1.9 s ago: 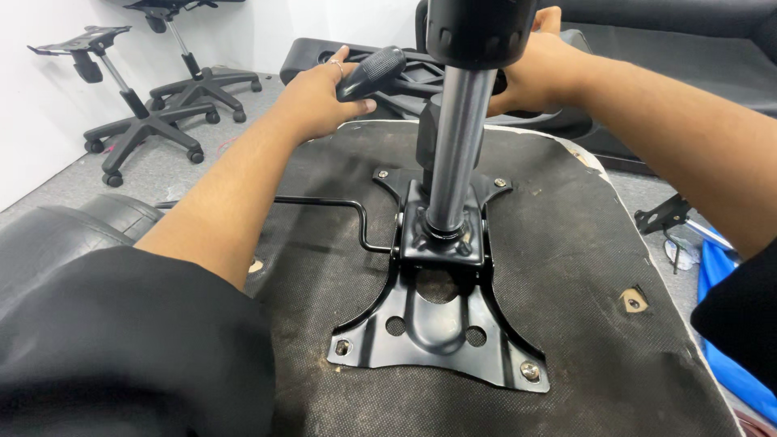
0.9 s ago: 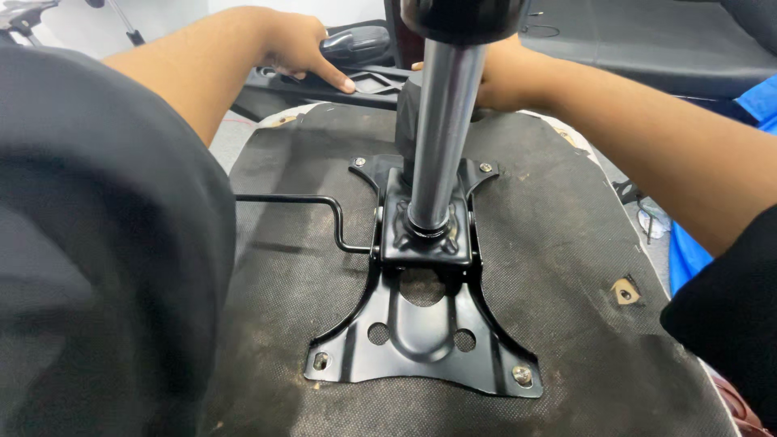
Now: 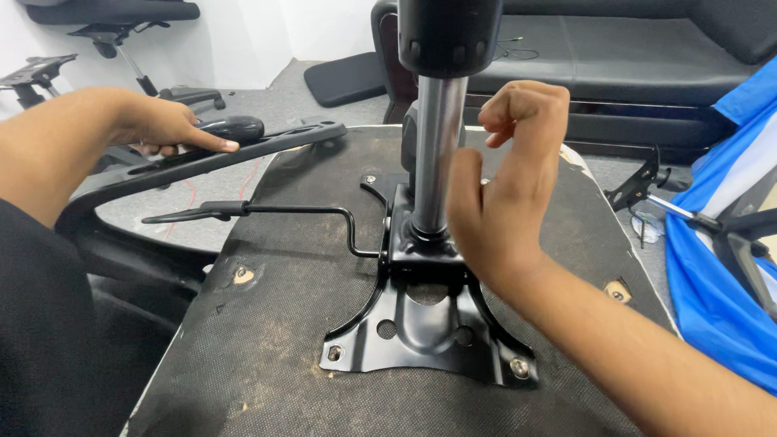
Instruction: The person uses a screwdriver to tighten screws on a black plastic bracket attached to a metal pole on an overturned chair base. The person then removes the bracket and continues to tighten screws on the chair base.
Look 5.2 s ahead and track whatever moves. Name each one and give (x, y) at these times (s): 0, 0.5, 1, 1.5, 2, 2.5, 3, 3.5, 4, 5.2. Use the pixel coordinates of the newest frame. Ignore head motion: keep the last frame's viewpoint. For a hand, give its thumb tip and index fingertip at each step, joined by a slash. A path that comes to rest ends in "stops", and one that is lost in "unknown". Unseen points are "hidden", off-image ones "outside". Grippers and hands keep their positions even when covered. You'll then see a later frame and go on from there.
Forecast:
black-handled screwdriver: (200, 132) (151, 146) (142, 171) (166, 270) (193, 289) (209, 305) (172, 313) (191, 209) (160, 176) (603, 235)
black plastic armrest bracket: (170, 174) (102, 194) (116, 210) (148, 298) (174, 312) (202, 299) (197, 303) (152, 298) stops
left hand: (232, 154)/(185, 162) (184, 169)/(137, 167) (162, 205)/(135, 178) (164, 304)/(171, 270) (185, 308)/(189, 292) (204, 327)/(204, 307) (206, 329)/(210, 309) (211, 224)/(205, 220) (186, 186)/(152, 162) (498, 363)/(520, 326)
right hand: (473, 149)/(478, 126) (319, 246)/(309, 193) (350, 224)/(352, 209) (345, 226)/(349, 209) (354, 229)/(356, 212) (364, 224)/(366, 208) (357, 219)/(359, 203) (346, 227)/(337, 207) (336, 222)/(332, 196) (632, 73)/(678, 30)

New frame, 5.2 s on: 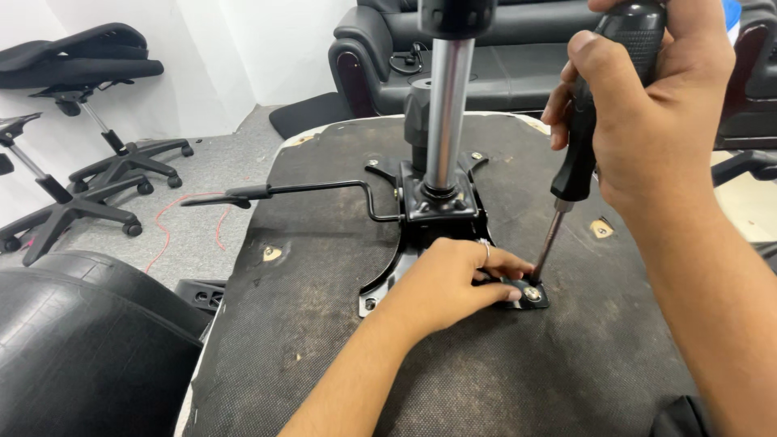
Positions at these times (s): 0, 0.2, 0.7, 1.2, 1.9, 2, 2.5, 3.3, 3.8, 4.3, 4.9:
black-handled screwdriver: (579, 158) (580, 161) (609, 168) (617, 188) (602, 136) (593, 145) (576, 167) (563, 166) (558, 167) (544, 178) (563, 170)
left hand: (514, 295)/(525, 265) (509, 286)/(519, 271) (485, 257)/(500, 245) (496, 259)/(493, 257) (501, 265)/(513, 262) (499, 266)/(512, 262) (513, 280)/(525, 279) (522, 284)/(518, 278) (511, 281)/(520, 280) (531, 251)/(533, 248) (543, 254)/(537, 251)
right hand: (580, 45)/(602, 17) (595, 59)/(630, 23) (672, 89)/(676, 83) (693, 121)/(695, 120) (648, 44)/(662, 15) (628, 57)/(647, 17) (586, 87)/(617, 36) (584, 86)/(594, 34) (580, 88)/(563, 61) (565, 103)/(545, 95) (588, 107)/(589, 52)

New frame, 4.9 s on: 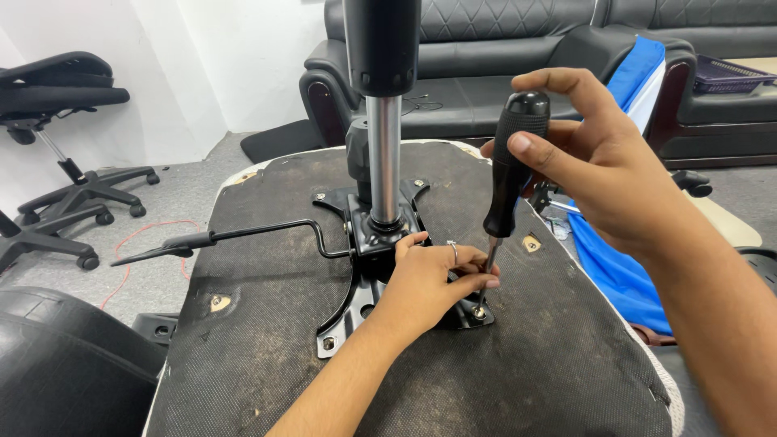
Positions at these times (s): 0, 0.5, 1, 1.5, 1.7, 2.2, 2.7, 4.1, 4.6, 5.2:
left hand: (496, 281)/(492, 277) (482, 306)/(486, 286) (470, 306)/(480, 293) (472, 305)/(480, 295) (471, 302)/(481, 290) (477, 308)/(478, 298) (480, 308)/(477, 298) (486, 315)/(475, 306) stops
right hand: (518, 144)/(518, 92) (484, 151)/(518, 91) (493, 159)/(501, 88) (490, 154)/(511, 87) (485, 156)/(493, 84) (481, 154)/(512, 89) (489, 169)/(494, 98) (483, 155)/(488, 105) (491, 154)/(492, 100) (492, 159)/(502, 112)

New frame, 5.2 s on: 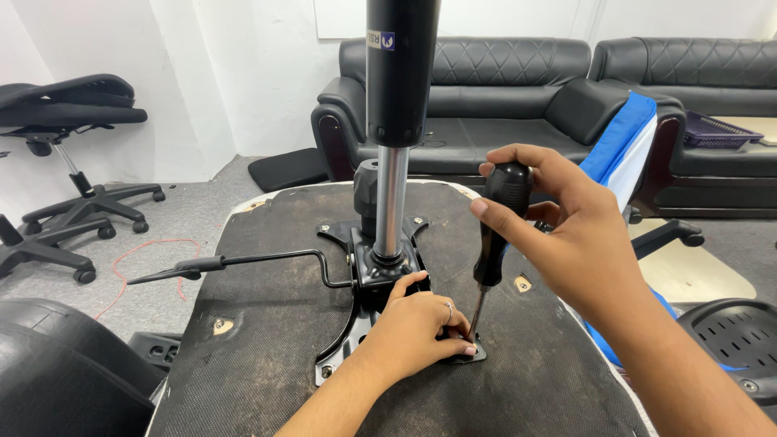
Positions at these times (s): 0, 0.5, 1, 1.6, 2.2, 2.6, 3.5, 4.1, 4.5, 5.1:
black-handled screwdriver: (490, 255) (493, 253) (476, 266) (485, 265) (477, 263) (483, 260) (479, 261) (475, 258) (480, 259) (482, 254)
right hand: (483, 209)/(493, 167) (495, 200)/(492, 160) (462, 233)/(463, 175) (464, 222)/(481, 180) (469, 223)/(468, 162) (479, 217)/(488, 170) (472, 223)/(479, 172) (465, 218)/(471, 162) (464, 223)/(482, 164) (481, 216)/(492, 151)

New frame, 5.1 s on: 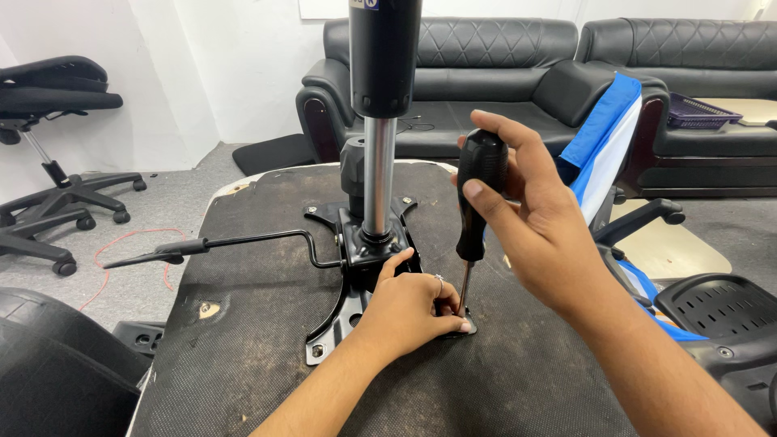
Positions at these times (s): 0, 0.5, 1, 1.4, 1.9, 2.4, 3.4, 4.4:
left hand: (471, 331)/(451, 322) (467, 329)/(452, 319) (469, 328)/(452, 320) (469, 327)/(457, 318) (469, 327)/(454, 314) (470, 327)/(455, 316) (466, 325)/(455, 316) (458, 319)/(459, 317)
right hand: (471, 188)/(481, 120) (470, 181)/(477, 129) (461, 193)/(455, 137) (469, 196)/(479, 141) (465, 196)/(471, 149) (481, 190)/(472, 148) (472, 182)/(468, 143) (458, 185)/(463, 145)

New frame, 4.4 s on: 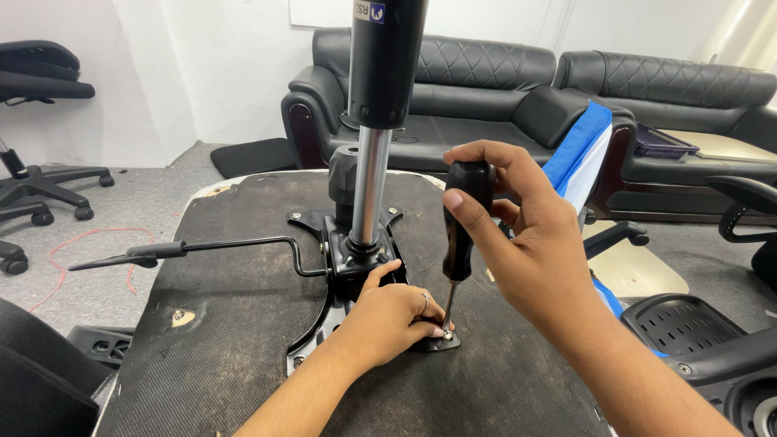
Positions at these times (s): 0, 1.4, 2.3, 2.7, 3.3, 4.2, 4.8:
left hand: (439, 332)/(440, 329) (445, 334)/(439, 331) (454, 341)/(435, 333) stops
right hand: (450, 200)/(456, 161) (459, 200)/(458, 144) (449, 205)/(454, 153) (443, 207)/(467, 161) (461, 202)/(473, 169) (481, 193)/(479, 145) (481, 193)/(478, 151)

